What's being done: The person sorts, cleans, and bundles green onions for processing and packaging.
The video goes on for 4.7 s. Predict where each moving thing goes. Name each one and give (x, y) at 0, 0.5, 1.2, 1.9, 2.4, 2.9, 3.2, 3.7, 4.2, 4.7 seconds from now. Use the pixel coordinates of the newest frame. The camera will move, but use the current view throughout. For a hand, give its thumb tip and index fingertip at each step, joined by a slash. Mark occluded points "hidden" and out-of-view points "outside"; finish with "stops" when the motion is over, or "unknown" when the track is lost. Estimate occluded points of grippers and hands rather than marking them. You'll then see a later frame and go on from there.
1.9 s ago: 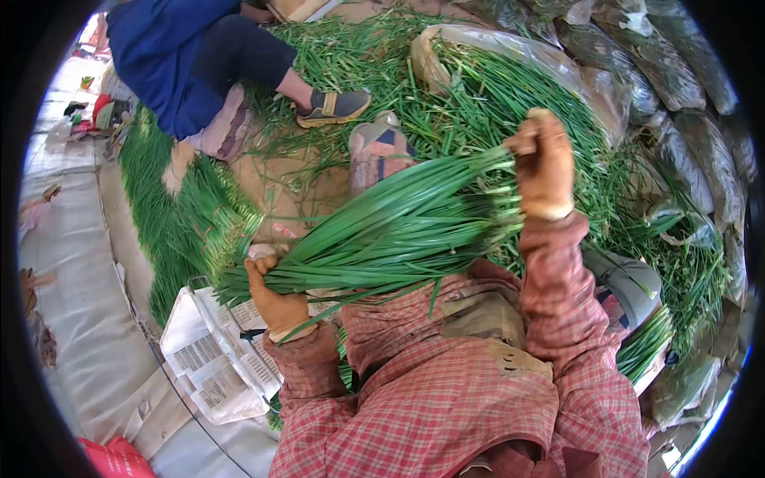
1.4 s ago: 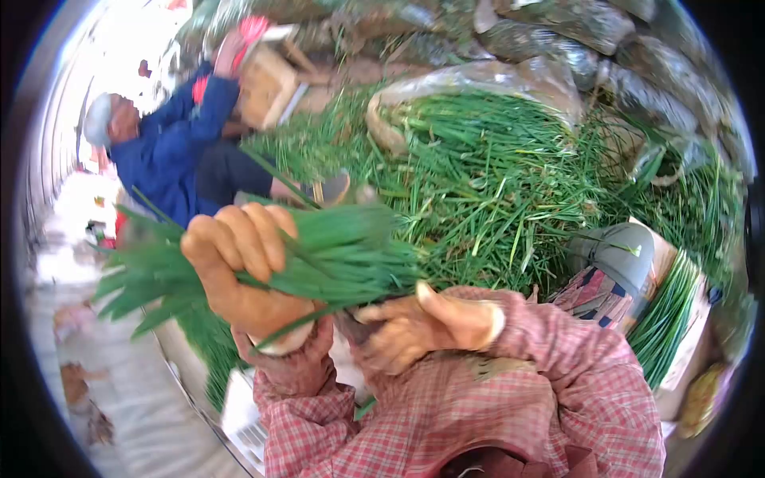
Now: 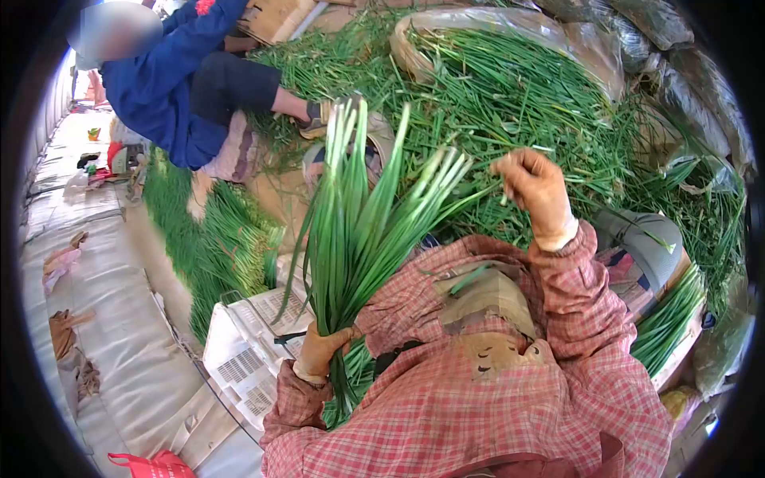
bunch of green onions: (356, 233) (365, 230) (384, 230) (399, 226) (392, 230) (402, 229) (400, 228) (396, 232) (406, 230) (413, 236)
left hand: (350, 333)/(353, 325) (358, 332)/(359, 326) (363, 328)/(352, 303) (374, 330)/(365, 307) (378, 328)/(361, 302) (383, 321)/(358, 294) (381, 322)/(356, 294) (384, 323)/(361, 294) stops
right hand: (501, 165)/(498, 171) (452, 236)/(445, 215) (413, 168)/(392, 145) (577, 103)/(580, 104) (429, 135)/(427, 121) (427, 300)/(427, 293) (607, 460)/outside (434, 146)/(436, 142) (447, 177)/(451, 172) (473, 142)/(466, 114)

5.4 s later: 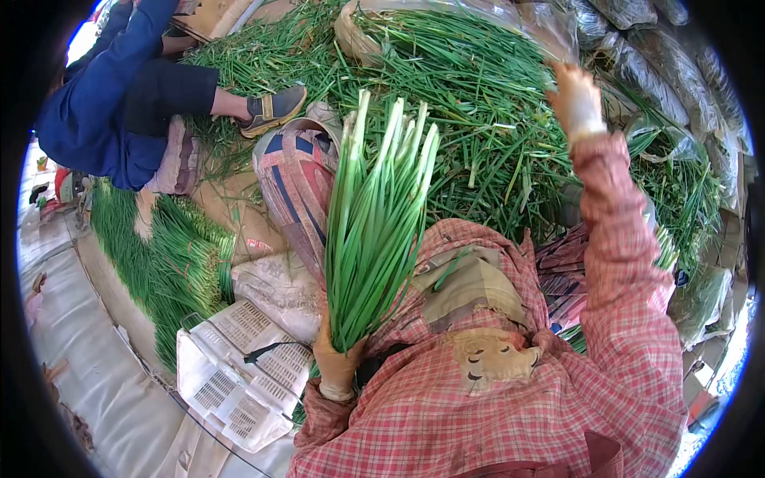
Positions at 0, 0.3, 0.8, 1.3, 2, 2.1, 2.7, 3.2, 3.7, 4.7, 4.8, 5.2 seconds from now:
bunch of green onions: (374, 227) (369, 236) (370, 236) (377, 242) (358, 239) (358, 239) (358, 239) (355, 231) (359, 234) (359, 232) (360, 231) (364, 238)
left hand: (364, 334)/(334, 304) (367, 336)/(332, 307) (367, 336)/(333, 304) (374, 351)/(339, 309) (373, 341)/(346, 313) stops
right hand: (552, 86)/(553, 68) (417, 211)/(428, 205) (475, 169)/(467, 177) (453, 216)/(446, 197) (394, 193)/(426, 159) (400, 191)/(426, 150) (384, 197)/(387, 186) (388, 265)/(389, 261) (412, 206)/(417, 188) (422, 207)/(420, 206) (422, 214)/(423, 211) (455, 213)/(458, 210)

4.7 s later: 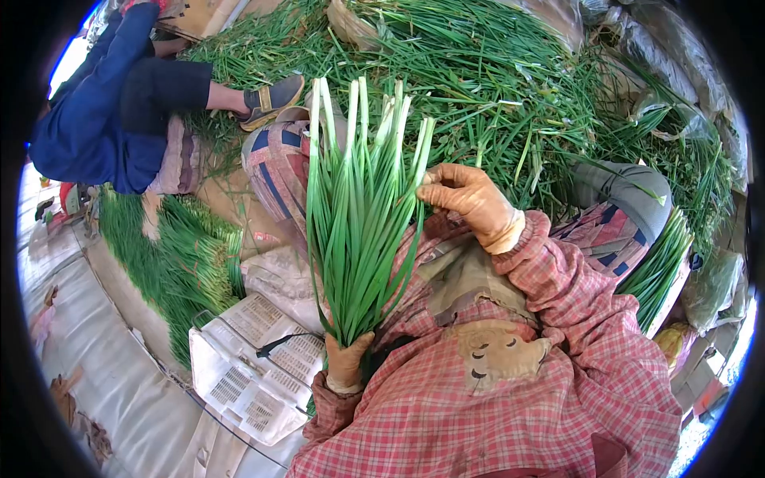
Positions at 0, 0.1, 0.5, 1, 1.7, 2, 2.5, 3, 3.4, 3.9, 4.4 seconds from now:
right hand: (423, 192)/(422, 191) (423, 200)/(425, 196) (460, 197)/(464, 193) (619, 111)/(628, 98) (419, 215)/(416, 195) (430, 210)/(432, 200) (465, 178)/(472, 171) (434, 201)/(429, 195) (426, 206)/(434, 204) (423, 232)/(426, 221) (433, 201)/(436, 166)

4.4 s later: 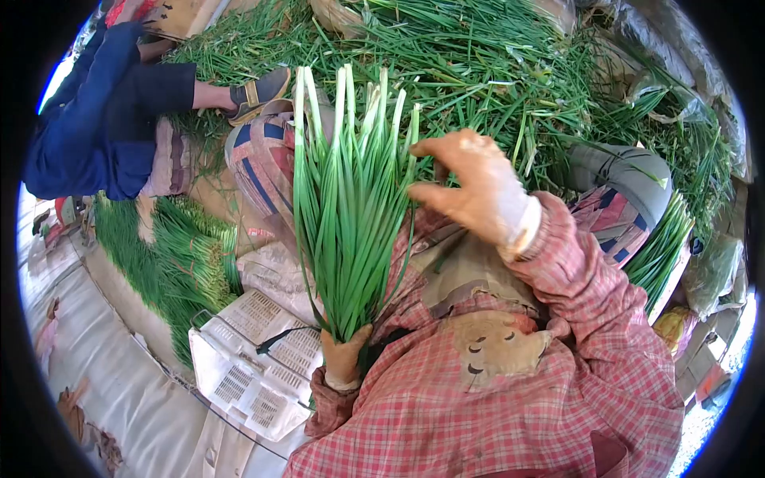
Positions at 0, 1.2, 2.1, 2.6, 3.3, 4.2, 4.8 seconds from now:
bunch of green onions: (351, 213) (353, 212) (429, 132) (712, 112) (594, 191) (491, 71) hidden
left hand: (370, 329)/(346, 301) (369, 328)/(344, 297) (372, 297)/(374, 230) (616, 320)/(615, 184) (603, 120)/(603, 87) (233, 6)/outside unknown
right hand: (421, 190)/(423, 152) (405, 186)/(413, 178) (442, 142)/(387, 141) (725, 122)/(685, 83) unknown

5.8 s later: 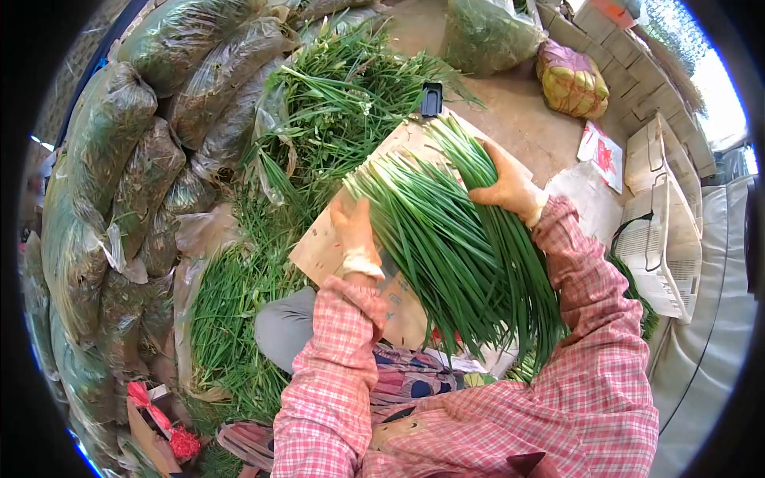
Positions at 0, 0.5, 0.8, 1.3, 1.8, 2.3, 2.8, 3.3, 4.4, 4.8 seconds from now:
bunch of green onions: (428, 245) (432, 239) (430, 232) (442, 227) (436, 235) (427, 232) (423, 238) (432, 234) (418, 234) (415, 229)
left hand: (362, 197)/(343, 200) (405, 201)/(371, 197) (399, 213)/(369, 214) (440, 184)/(413, 153) (445, 192)/(430, 192) (430, 203)/(420, 202) (425, 206)/(419, 204) (426, 207)/(417, 207) (430, 199)/(421, 181) (399, 168)/(391, 170)
right hand: (473, 193)/(477, 141) (407, 207)/(427, 165) (429, 169)/(451, 157) (414, 191)/(435, 174) (466, 174)/(466, 170) (421, 186)/(439, 179) (413, 193)/(428, 181) (457, 159)/(450, 154) (415, 194)/(418, 182) (415, 190)/(422, 180)

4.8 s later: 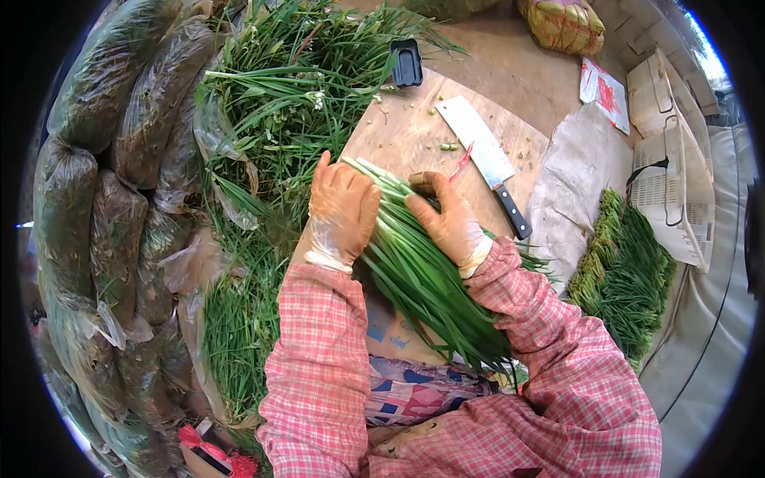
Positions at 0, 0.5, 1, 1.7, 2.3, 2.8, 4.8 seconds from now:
left hand: (380, 184)/(370, 186) (373, 185)/(362, 181) (376, 190)/(362, 178) (345, 157)/(349, 150) (458, 232)/(446, 188) (442, 210)/(457, 192) (461, 230)/(451, 210)
right hand: (409, 206)/(415, 186) (405, 201)/(401, 182) (378, 189)/(375, 180) (374, 188)/(367, 188) (431, 194)/(416, 175) (383, 211)/(395, 191) outside

